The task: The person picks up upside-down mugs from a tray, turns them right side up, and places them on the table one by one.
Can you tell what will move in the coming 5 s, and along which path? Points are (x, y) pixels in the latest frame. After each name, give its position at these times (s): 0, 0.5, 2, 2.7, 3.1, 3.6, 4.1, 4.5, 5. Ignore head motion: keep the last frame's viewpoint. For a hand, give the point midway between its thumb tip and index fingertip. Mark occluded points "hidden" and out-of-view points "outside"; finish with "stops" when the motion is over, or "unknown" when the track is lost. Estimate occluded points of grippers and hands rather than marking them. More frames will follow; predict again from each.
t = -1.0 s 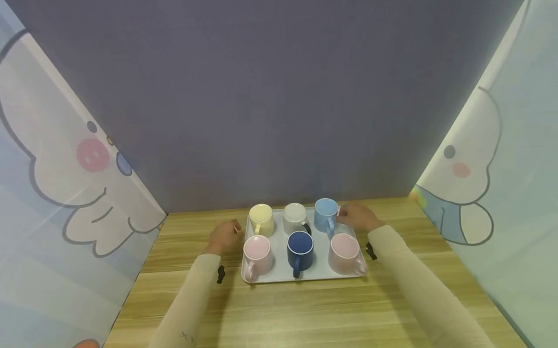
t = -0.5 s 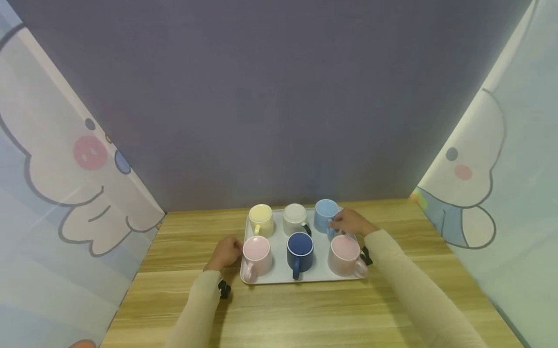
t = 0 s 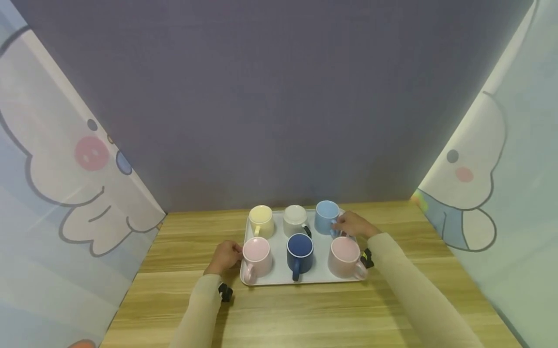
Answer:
light blue mug: (327, 217) (327, 217) (318, 199) (311, 194) (310, 195) (303, 195) (293, 200) (290, 202) (284, 199)
left hand: (239, 261) (238, 261) (238, 261) (234, 249) (236, 233) (268, 221) (288, 221) (285, 221) (280, 220)
right hand: (337, 234) (338, 228) (330, 209) (326, 209) (325, 210) (316, 212) (308, 217) (304, 220) (295, 225)

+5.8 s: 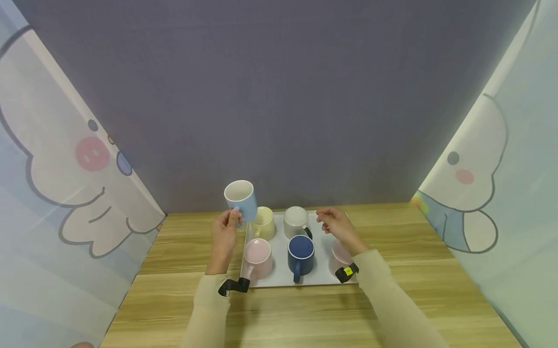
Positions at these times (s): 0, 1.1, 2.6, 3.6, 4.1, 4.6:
light blue mug: (242, 200) (224, 221) stops
white mug with black handle: (296, 221) (296, 221) (293, 221) (301, 206) (299, 195) (302, 193)
left hand: (236, 215) (219, 237) (214, 238) (231, 232) (245, 227) (263, 227)
right hand: (320, 217) (309, 225) (307, 237) (311, 222) (311, 214) (312, 211)

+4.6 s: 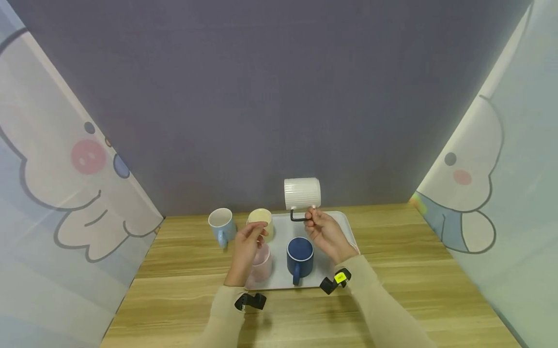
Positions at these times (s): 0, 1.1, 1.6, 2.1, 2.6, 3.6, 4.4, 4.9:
white mug with black handle: (302, 194) (293, 200) (261, 197) (229, 202) (203, 210) (192, 240) stops
left hand: (262, 229) (282, 223) (256, 219) (225, 223) (200, 228) (191, 254) (187, 257) (240, 237)
right hand: (311, 213) (298, 223) (330, 221) (356, 236) (364, 253) stops

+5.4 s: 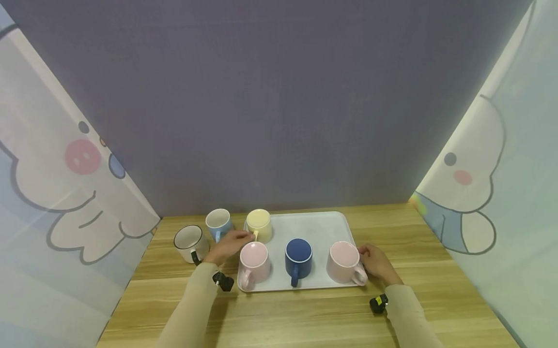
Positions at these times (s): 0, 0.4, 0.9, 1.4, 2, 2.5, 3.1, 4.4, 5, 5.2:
yellow mug: (259, 225) (259, 224) (258, 222) (259, 222) (259, 211) (268, 207) (280, 207) (285, 208) (291, 211) (291, 211)
left hand: (252, 242) (254, 243) (250, 236) (248, 233) (248, 222) (255, 219) (266, 224) (273, 228) (279, 232) (281, 233)
right hand: (363, 258) (363, 258) (363, 259) (362, 259) (362, 259) (363, 259) (363, 259) (320, 235) (303, 229) (304, 230)

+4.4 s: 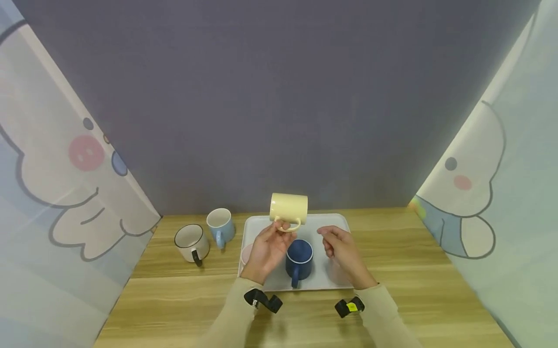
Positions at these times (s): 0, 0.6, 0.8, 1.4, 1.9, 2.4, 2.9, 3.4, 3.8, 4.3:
yellow mug: (289, 208) (294, 211) (295, 212) (304, 209) (341, 207) (364, 216) (367, 223) stops
left hand: (276, 228) (282, 233) (283, 234) (292, 237) (243, 237) (236, 266) stops
right hand: (322, 236) (306, 230) (307, 231) (316, 229) (350, 226) (372, 230) (375, 240) (374, 241) (372, 243) (364, 257)

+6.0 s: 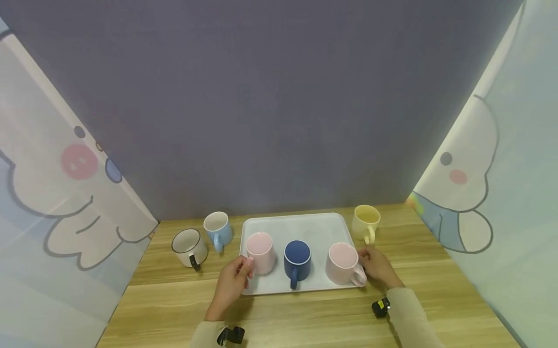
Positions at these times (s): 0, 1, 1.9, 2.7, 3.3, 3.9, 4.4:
pink mug: (261, 252) (271, 218) (278, 213) (281, 211) (291, 213) (297, 212) (317, 208)
left hand: (248, 270) (261, 235) (265, 232) (272, 230) (282, 232) (289, 235) (285, 242)
right hand: (361, 261) (363, 262) (362, 261) (356, 235) (308, 232) (309, 232) (329, 234)

